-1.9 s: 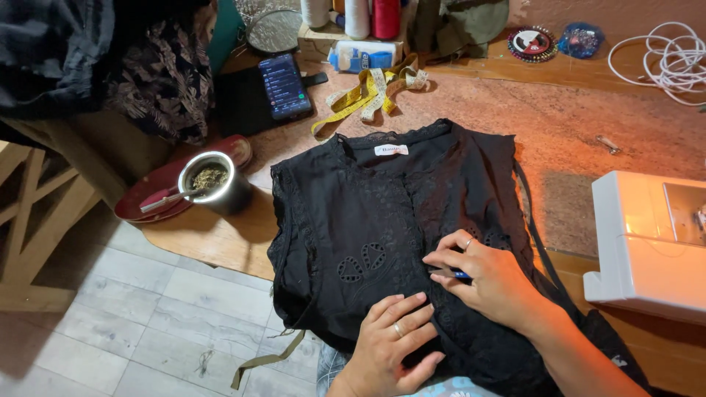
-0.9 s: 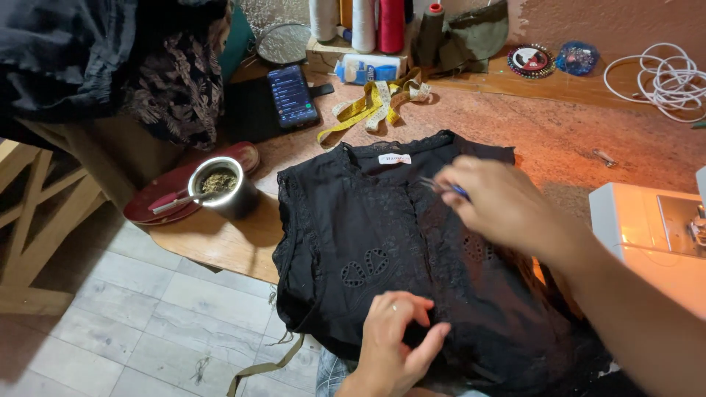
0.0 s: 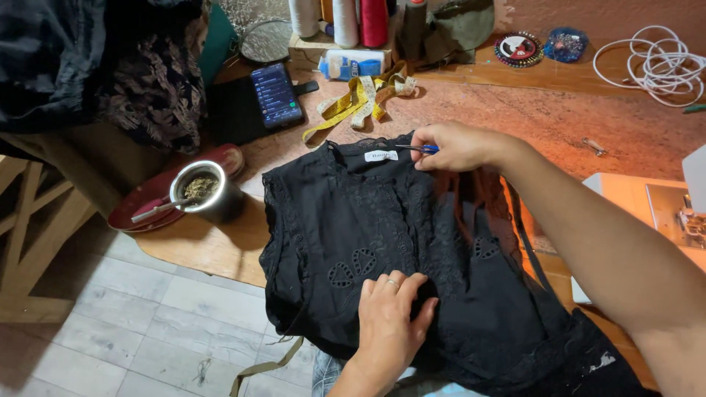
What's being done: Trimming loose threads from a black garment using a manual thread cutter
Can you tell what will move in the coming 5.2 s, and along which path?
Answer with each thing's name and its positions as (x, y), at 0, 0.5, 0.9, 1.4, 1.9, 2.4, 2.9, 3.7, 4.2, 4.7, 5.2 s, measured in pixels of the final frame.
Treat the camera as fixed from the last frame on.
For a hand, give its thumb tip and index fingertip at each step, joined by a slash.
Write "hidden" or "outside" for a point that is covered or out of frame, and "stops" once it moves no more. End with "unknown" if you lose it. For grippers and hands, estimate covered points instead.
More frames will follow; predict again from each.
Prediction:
blue-handled thread cutter: (421, 148) (424, 148) (428, 158) (425, 156) (415, 161) (415, 159) (422, 156) (420, 162) (415, 163) stops
right hand: (419, 167)/(417, 162) (428, 170)/(416, 176) (434, 176)/(421, 184) (433, 175)/(411, 177) (411, 185)/(406, 175) (409, 178)/(407, 172) (433, 173)/(417, 173) (426, 178)/(417, 183) (419, 180)/(411, 174) (423, 176)/(409, 171) (421, 176)/(409, 166)

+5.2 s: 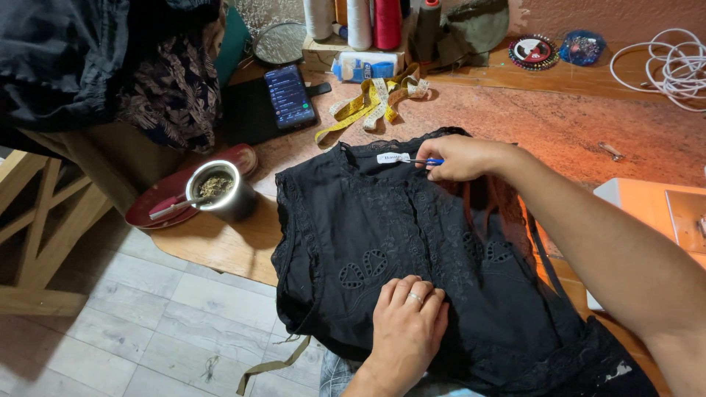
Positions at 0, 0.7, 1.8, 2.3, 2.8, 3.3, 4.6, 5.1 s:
left hand: (448, 298)/(443, 293) (447, 297)/(442, 292) (419, 186)/(419, 182) (433, 230)/(423, 229) outside (447, 346)/(425, 346) (454, 366)/(456, 362) (459, 358)/(454, 340)
right hand: (432, 178)/(420, 168) (432, 179)/(420, 170) (434, 179)/(421, 159) (434, 180)/(425, 163) (440, 179)/(428, 169) (436, 182)/(427, 169) (441, 181)/(435, 173) (434, 181)/(432, 177)

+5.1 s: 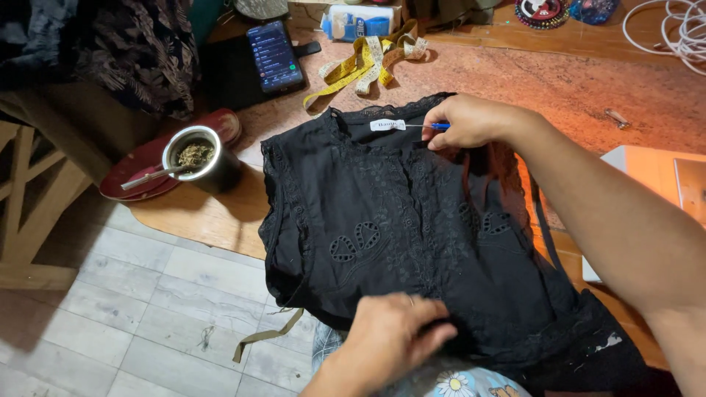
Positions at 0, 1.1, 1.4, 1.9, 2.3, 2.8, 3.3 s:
left hand: (452, 332)/(447, 313) (438, 268)/(440, 241) stops
right hand: (431, 148)/(428, 144) (432, 147)/(430, 139) (441, 152)/(423, 161) (450, 153)/(429, 155) (448, 152)/(430, 153) (447, 152)/(431, 150) (439, 145)/(427, 137)

